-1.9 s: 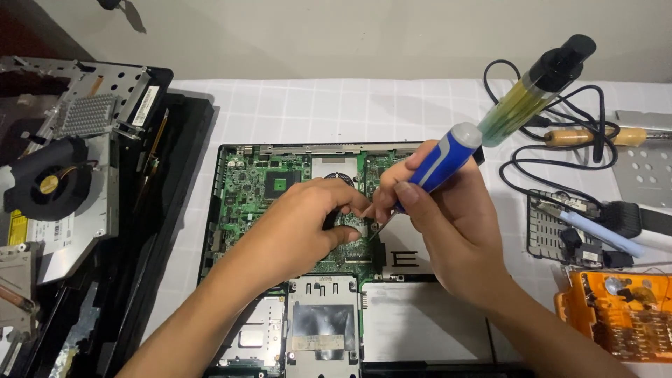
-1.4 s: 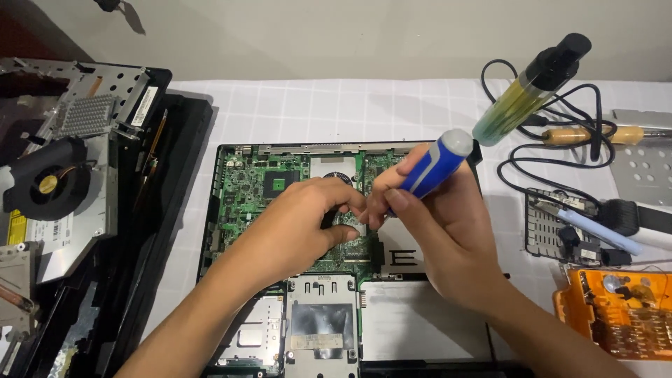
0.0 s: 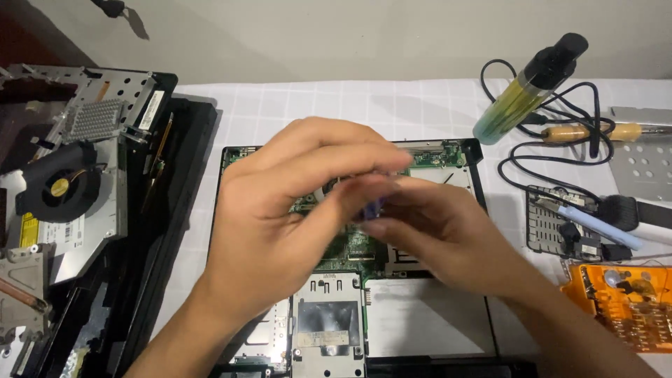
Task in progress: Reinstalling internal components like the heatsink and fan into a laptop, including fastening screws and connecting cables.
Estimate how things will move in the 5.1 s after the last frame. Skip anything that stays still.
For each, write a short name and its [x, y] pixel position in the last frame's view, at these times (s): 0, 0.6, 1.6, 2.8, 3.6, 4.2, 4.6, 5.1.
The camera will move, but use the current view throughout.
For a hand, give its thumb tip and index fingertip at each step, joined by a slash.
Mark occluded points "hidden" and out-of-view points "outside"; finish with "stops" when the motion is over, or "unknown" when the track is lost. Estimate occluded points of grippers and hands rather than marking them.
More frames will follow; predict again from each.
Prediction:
blue and grey screwdriver: [370, 208] [375, 203] [383, 183] [352, 195] [380, 226] [384, 190] [375, 218] [364, 202]
left hand: [385, 182]/[402, 153] [415, 215]/[426, 174] [406, 211]/[434, 171] [393, 211]/[362, 168] [395, 198]/[423, 170] [405, 202]/[417, 169] [381, 194]/[434, 189] [385, 197]/[402, 153]
right hand: [371, 229]/[355, 212] [366, 229]/[369, 202] [384, 223]/[386, 211] [396, 244]/[369, 240] [406, 246]/[382, 250] [401, 247]/[377, 246] [398, 252]/[372, 245] [379, 249]/[355, 204]

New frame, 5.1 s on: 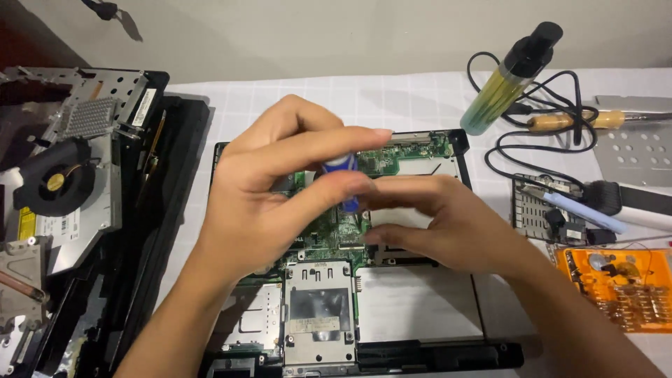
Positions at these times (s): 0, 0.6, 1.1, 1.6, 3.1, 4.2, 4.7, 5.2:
blue and grey screwdriver: [344, 184] [377, 184] [383, 179] [271, 129] [331, 165] [280, 131] [298, 85] [312, 113]
left hand: [365, 179]/[378, 135] [399, 197]/[407, 167] [388, 180]/[421, 160] [229, 82]/[244, 35] [338, 176]/[349, 147] [308, 133]/[300, 70] [307, 76]/[298, 56] [328, 106]/[316, 78]
right hand: [366, 234]/[342, 192] [376, 210]/[364, 176] [361, 214]/[376, 177] [384, 178]/[373, 155] [375, 159]/[361, 153] [397, 173]/[360, 169] [392, 173]/[358, 170] [398, 175]/[357, 170]

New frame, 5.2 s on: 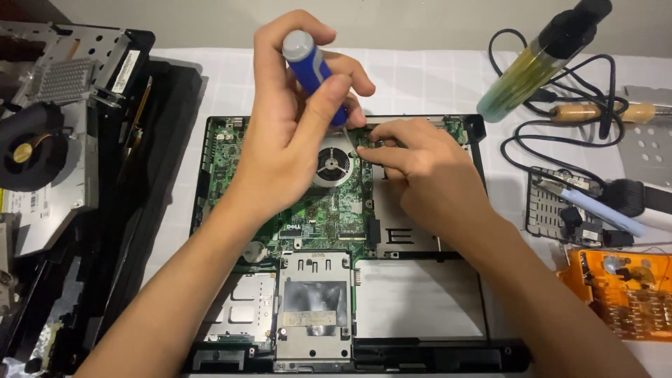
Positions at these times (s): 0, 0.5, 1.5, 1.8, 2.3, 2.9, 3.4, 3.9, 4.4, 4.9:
blue and grey screwdriver: [318, 84] [319, 82] [369, 77] [379, 80] [359, 69] [364, 55] [365, 63] [369, 89] [384, 95] [380, 93]
left hand: [339, 77]/[326, 41] [339, 79]/[330, 43] [366, 80]/[401, 19] [379, 75]/[400, 26] [349, 36]/[386, 7] [385, 57]/[393, 7] [385, 55]/[400, 13] [367, 41]/[412, 17] [386, 58]/[413, 39] [402, 73]/[390, 50]
right hand: [407, 161]/[363, 153] [405, 160]/[363, 152] [364, 131]/[354, 87] [349, 119]/[353, 104] [349, 104]/[337, 75] [355, 110]/[368, 81] [352, 108]/[355, 56] [362, 119]/[356, 83] [360, 120]/[382, 84] [391, 149]/[386, 149]

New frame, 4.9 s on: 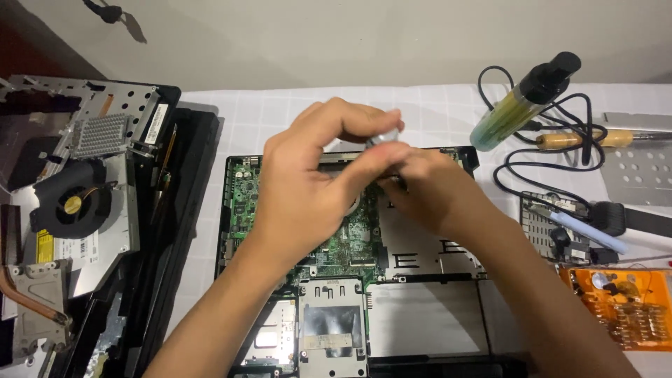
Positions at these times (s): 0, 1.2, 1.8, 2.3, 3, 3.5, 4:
blue and grey screwdriver: [382, 142] [313, 153] [339, 198] [247, 230] [350, 194] [242, 221] hidden
left hand: [402, 150]/[391, 129] [337, 150]/[354, 145] [361, 195]/[364, 172] [362, 194]/[366, 171] [367, 193]/[367, 178] [360, 190]/[359, 183] [366, 188]/[362, 175]
right hand: [393, 181]/[388, 181] [397, 188]/[379, 170] [409, 169]/[388, 167] [411, 160]/[387, 171] [414, 162]/[387, 177] [418, 159]/[391, 178] [420, 159]/[390, 178]

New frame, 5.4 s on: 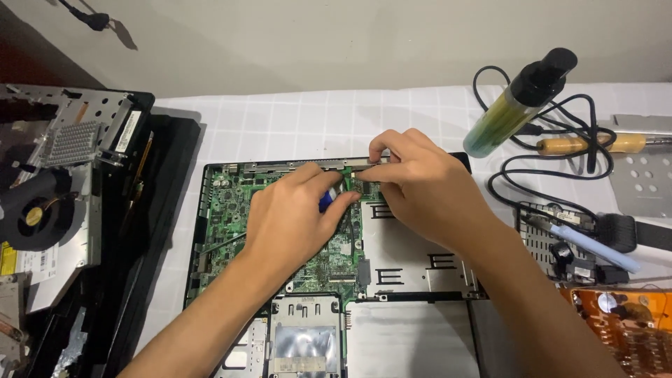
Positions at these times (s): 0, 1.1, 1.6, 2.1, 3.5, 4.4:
blue and grey screwdriver: [323, 202] [314, 201] [314, 193] [318, 168] [325, 143] [341, 135]
left hand: [354, 195]/[337, 180] [354, 204]/[352, 187] [346, 196]/[343, 177] [341, 176]/[339, 164] [341, 181]/[342, 163] [343, 181]/[348, 160]
right hand: [399, 165]/[366, 185] [388, 166]/[357, 184] [393, 174]/[360, 182] [395, 175]/[360, 182] [396, 174]/[356, 184] [384, 182]/[359, 185]

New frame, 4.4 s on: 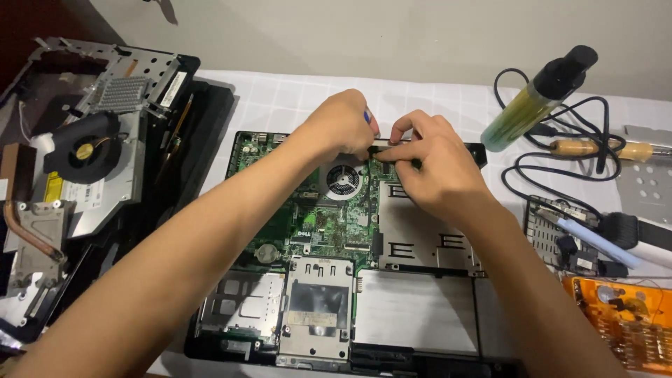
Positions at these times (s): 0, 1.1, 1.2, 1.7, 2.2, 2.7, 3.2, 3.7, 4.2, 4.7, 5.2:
blue and grey screwdriver: [368, 117] [330, 103] [343, 115] [364, 103] [364, 101] [362, 106] [357, 111] [360, 119] [368, 112] [359, 97] [366, 106]
left hand: [364, 160]/[371, 141] [356, 66]/[360, 79] [371, 86]/[377, 62] [379, 100]/[382, 53] [377, 88]/[378, 40] [358, 72]/[376, 56] [374, 82]/[375, 65] [383, 84]/[390, 76] [391, 86]/[405, 79] [392, 97]/[399, 74] [376, 83]/[400, 72]
right hand: [405, 161]/[381, 163] [360, 164]/[344, 152] [363, 160]/[349, 154] [366, 153]/[357, 153] [367, 152]/[363, 152] [362, 160]/[365, 153] [405, 162]/[374, 161] [401, 154]/[374, 164] [399, 163]/[373, 166] [404, 170]/[366, 165] [404, 171]/[377, 172]

